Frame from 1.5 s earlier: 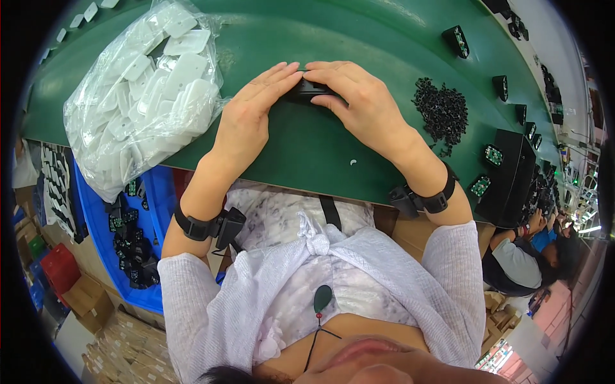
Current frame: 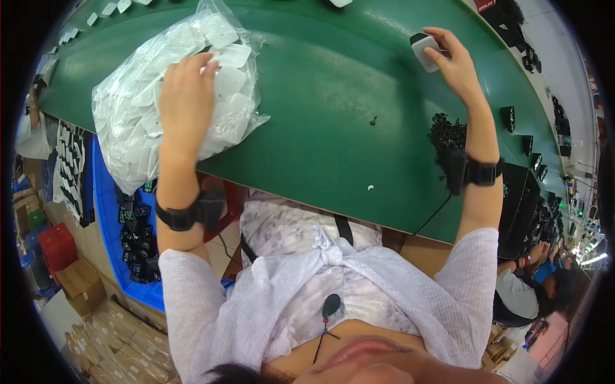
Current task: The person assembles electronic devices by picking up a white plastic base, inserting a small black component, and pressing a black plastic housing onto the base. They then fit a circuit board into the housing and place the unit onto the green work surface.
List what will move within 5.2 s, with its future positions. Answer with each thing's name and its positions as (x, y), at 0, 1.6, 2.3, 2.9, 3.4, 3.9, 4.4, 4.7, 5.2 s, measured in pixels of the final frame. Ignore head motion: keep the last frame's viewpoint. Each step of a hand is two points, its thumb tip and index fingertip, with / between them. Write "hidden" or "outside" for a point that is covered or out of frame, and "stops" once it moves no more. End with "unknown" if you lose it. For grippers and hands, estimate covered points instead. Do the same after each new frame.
black plastic housing: (419, 39) (436, 51) hidden hidden hidden hidden hidden hidden hidden
white plastic base: (428, 54) (428, 39) stops
white plastic base: hidden (373, 131) (388, 146) (399, 126) (395, 125) (398, 144) (368, 119) (358, 111) (372, 109)
black plastic housing: (468, 68) (468, 68) (468, 68) (468, 68) (468, 68) (468, 68) (468, 68) (443, 56) (442, 91)
small black component: (373, 121) hidden hidden (388, 127) (378, 131) (383, 143) (351, 113) (357, 112) (367, 112)
left hand: (218, 62)/(211, 53) (361, 137)/(389, 128) (390, 137)/(398, 133) (394, 129)/(396, 122) (395, 130)/(397, 126) (394, 142)/(391, 141) (362, 90)/(365, 92) (368, 100)/(362, 77) (353, 115)/(377, 83)
right hand: (426, 47)/(423, 31) (393, 139)/(395, 123) (406, 142)/(410, 138) (414, 131)/(421, 132) (399, 135)/(401, 136) (410, 148)/(422, 147) (420, 121)/(428, 114) (439, 59)/(452, 49) (438, 98)/(447, 79)

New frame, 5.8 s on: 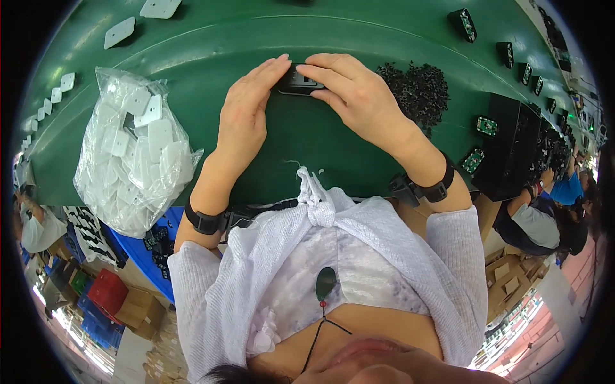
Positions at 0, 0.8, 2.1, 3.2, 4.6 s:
black plastic housing: hidden hidden hidden outside (293, 64)
white plastic base: outside outside outside outside (306, 85)
white plastic base: (306, 76) (314, 72) outside outside outside
black plastic housing: (302, 81) (310, 53) outside outside outside
left hand: (261, 91)/(283, 60) (298, 81)/(293, 58) (142, 123)/(130, 118) (252, 120)/(248, 102) (286, 89)/(286, 53)
right hand: (319, 93)/(303, 67) (325, 70)/(317, 37) outside outside (293, 88)/(299, 56)

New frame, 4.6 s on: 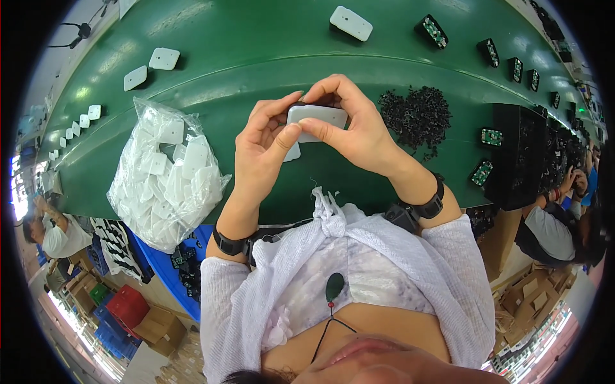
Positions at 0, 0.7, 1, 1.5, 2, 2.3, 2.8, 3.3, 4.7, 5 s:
black plastic housing: (306, 104) hidden hidden hidden hidden (264, 30) (231, 39) stops
white plastic base: (317, 121) (317, 120) (319, 124) (286, 96) (247, 32) (261, 18) (229, 32) stops
white plastic base: (290, 151) (290, 151) (290, 151) (290, 151) (290, 151) (301, 149) (290, 130) (320, 130) stops
left hand: (299, 126)/(297, 96) (291, 116)/(297, 96) (295, 118)/(299, 99) (267, 97)/(269, 77) (268, 117)/(255, 96) (311, 166)/(305, 132) (278, 134)/(291, 121) (314, 133)/(313, 130) (307, 128)/(314, 119) (315, 131)/(320, 118)
right hand: (304, 125)/(308, 97) (316, 115)/(310, 97) (309, 123)/(310, 106) (293, 99)/(293, 82) (261, 10)/(270, 5) (277, 13)/(288, 8) (430, 128)/(438, 110) (390, 119)/(404, 101) (351, 121)/(344, 113) (343, 123)/(341, 114)

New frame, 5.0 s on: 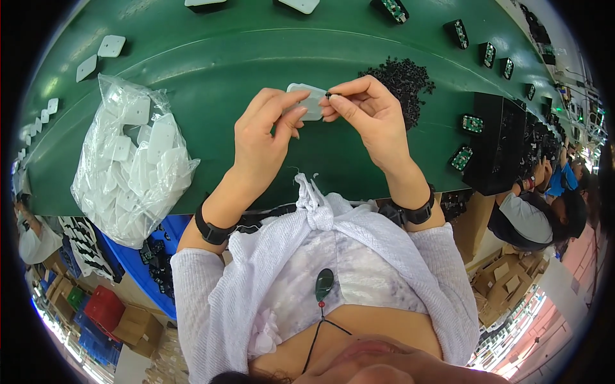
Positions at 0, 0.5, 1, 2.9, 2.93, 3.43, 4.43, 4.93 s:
black plastic housing: (208, 8) (208, 8) (208, 8) (195, 4) (192, 8) (349, 92) (282, 109) (289, 105)
white plastic base: (307, 102) (307, 104) (305, 99) (254, 118) (251, 120) (263, 104) hidden hidden
small black component: (329, 95) (310, 106) (301, 103) (256, 110) (254, 113) hidden hidden hidden
left hand: (299, 107)/(306, 93) (302, 110)/(309, 98) (292, 109)/(297, 99) (252, 111)/(238, 95) (257, 116)/(236, 96) (271, 121)/(256, 88) (243, 130)/(264, 102) (271, 127)/(265, 95)
right hand: (334, 100)/(331, 90) (320, 112)/(320, 106) (313, 111)/(318, 107) (196, 4)/outside (196, 5)/outside (343, 97)/(359, 68) (291, 121)/(273, 99) (292, 113)/(276, 89)

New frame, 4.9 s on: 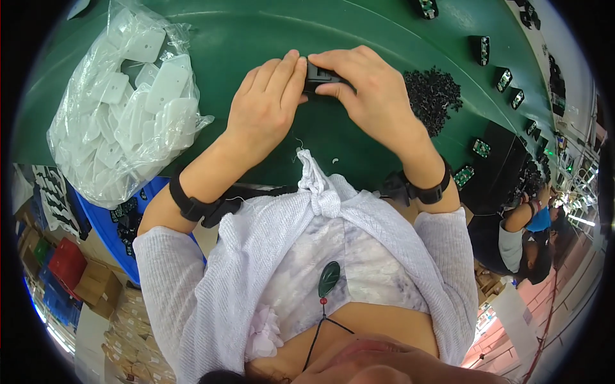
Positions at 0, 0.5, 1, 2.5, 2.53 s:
black plastic housing: (321, 77) (328, 39) outside hidden hidden
white plastic base: hidden (327, 59) outside hidden hidden
left hand: (297, 95)/(304, 59) (308, 61)/(309, 50) (302, 42)/(307, 27) (355, 98)/(383, 79) (354, 99)/(382, 79)
right hand: (327, 86)/(319, 57) (324, 65)/(329, 23) outside (429, 85)/(431, 77) (421, 91)/(425, 83)

